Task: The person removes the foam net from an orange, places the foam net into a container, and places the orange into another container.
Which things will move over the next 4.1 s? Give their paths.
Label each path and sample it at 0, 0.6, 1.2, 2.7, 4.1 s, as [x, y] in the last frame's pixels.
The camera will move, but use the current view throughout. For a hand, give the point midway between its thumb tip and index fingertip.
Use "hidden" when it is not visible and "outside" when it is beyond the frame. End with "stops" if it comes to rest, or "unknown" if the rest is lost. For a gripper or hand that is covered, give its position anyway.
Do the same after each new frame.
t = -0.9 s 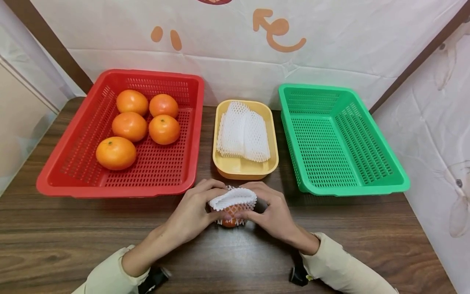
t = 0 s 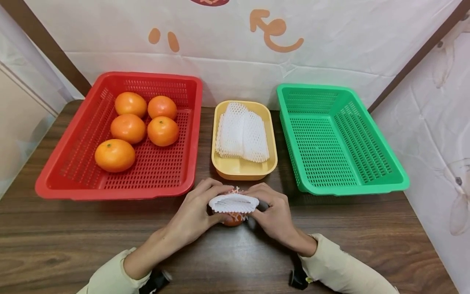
orange: [233, 209] [231, 209] [232, 205] [224, 208] [160, 148]
white foam net: [234, 204] [233, 199] [240, 210] [248, 160] [239, 161]
left hand: [223, 205] [219, 206] [223, 204] [218, 207] [150, 143]
right hand: [231, 200] [227, 203] [230, 202] [257, 158] [245, 160]

